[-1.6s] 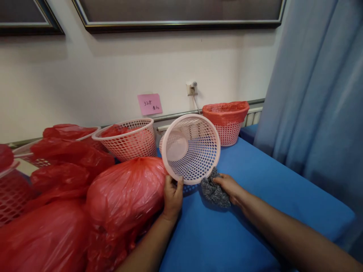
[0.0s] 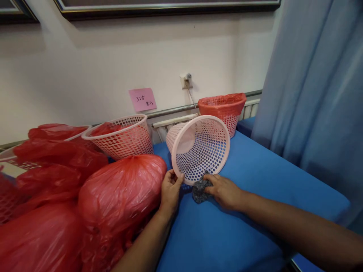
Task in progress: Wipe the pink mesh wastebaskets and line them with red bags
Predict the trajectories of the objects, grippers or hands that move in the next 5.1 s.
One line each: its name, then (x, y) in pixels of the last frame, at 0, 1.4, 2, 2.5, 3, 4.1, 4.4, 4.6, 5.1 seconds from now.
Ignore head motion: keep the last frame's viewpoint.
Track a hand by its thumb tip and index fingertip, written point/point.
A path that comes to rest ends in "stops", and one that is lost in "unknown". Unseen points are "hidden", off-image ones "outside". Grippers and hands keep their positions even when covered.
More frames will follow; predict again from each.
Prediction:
grey fuzzy cleaning cloth: (201, 190) (165, 175) (233, 160) (226, 117) (178, 188) (187, 179) (217, 157) (219, 131) (187, 182)
left hand: (183, 174)/(179, 171) (173, 172)/(179, 171) (182, 175)/(180, 168) (184, 175)/(183, 169) unknown
right hand: (214, 194)/(203, 193) (189, 182)/(176, 178) (239, 166)/(231, 161) (224, 124)/(226, 108) (203, 196)/(186, 184) (198, 185)/(191, 176) (227, 162)/(220, 159) (232, 139)/(225, 130) (199, 182)/(192, 171)

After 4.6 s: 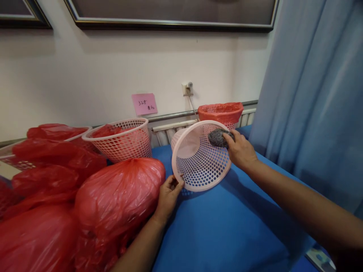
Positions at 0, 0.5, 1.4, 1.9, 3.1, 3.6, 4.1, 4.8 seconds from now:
pink mesh wastebasket: (201, 154) (202, 153) (201, 152) (204, 155) (187, 154) stops
grey fuzzy cleaning cloth: (219, 138) (191, 181) (192, 186) (233, 161) (219, 183) (233, 191) stops
left hand: (184, 181)/(182, 175) (183, 180)/(178, 172) (181, 182)/(178, 173) (184, 181)/(180, 173) (146, 153)/(147, 156) (228, 210)/(231, 199) (140, 256)/(120, 238) (82, 198)/(90, 183)
right hand: (231, 145)/(224, 136) (198, 186)/(192, 175) (191, 188)/(192, 178) (243, 169)/(238, 162) (224, 188)/(220, 181) outside (154, 255)/(154, 260) (152, 257)/(133, 248)

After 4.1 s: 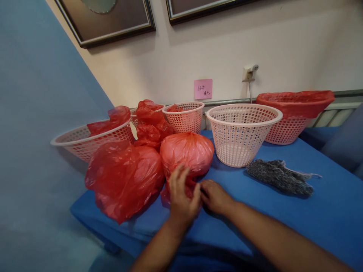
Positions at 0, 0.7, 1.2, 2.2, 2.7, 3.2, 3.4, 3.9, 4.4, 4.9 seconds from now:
red plastic bag: (150, 118) (150, 118) (153, 125) (148, 112) (192, 137) (208, 146) (215, 146) (236, 168) (250, 175) (261, 175)
left hand: (197, 184)/(189, 167) (170, 138)/(173, 131) (155, 118)/(156, 118) (142, 71)/(143, 67) (213, 181)/(216, 187) (166, 129)/(169, 112) (189, 138)/(183, 120) unknown
right hand: (199, 193)/(198, 196) (199, 192)/(189, 180) (205, 185)/(196, 166) (202, 190)/(193, 174) unknown

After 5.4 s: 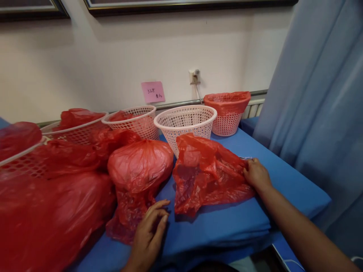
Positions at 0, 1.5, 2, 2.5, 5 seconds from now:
red plastic bag: (210, 174) (212, 189) (206, 193) (208, 196) (210, 197)
left hand: (166, 216)/(169, 216) (191, 196)/(187, 184) (129, 221)/(137, 227) (189, 171)/(200, 169) (177, 210)/(179, 200)
right hand: (245, 167)/(246, 166) (247, 169)/(245, 164) (251, 168)/(249, 168) (251, 167)/(248, 166) (254, 169)/(256, 168)

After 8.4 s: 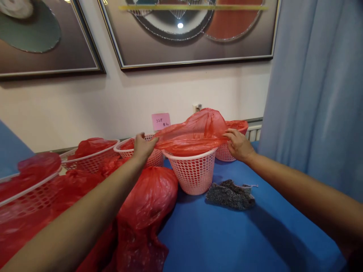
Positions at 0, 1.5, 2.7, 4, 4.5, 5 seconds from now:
pink mesh wastebasket: (192, 169) (192, 169) (197, 170) (200, 168) (196, 169) (195, 168)
red plastic bag: (193, 134) (196, 140) (196, 147) (200, 146) stops
right hand: (228, 142)/(222, 136) (218, 162)/(215, 160) (216, 153)/(209, 145) (224, 153)/(220, 146) (223, 155)/(221, 140) (191, 165)/(186, 160)

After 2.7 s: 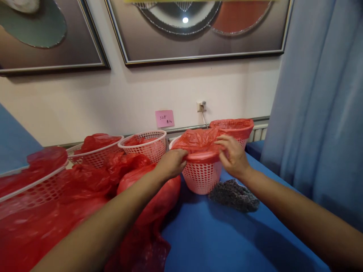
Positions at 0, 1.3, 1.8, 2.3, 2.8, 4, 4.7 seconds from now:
right hand: (220, 151)/(214, 143) (229, 151)/(224, 144) (228, 153)/(225, 138) (194, 163)/(189, 158) (193, 164)/(192, 159) (193, 166)/(192, 160) (195, 166)/(198, 159)

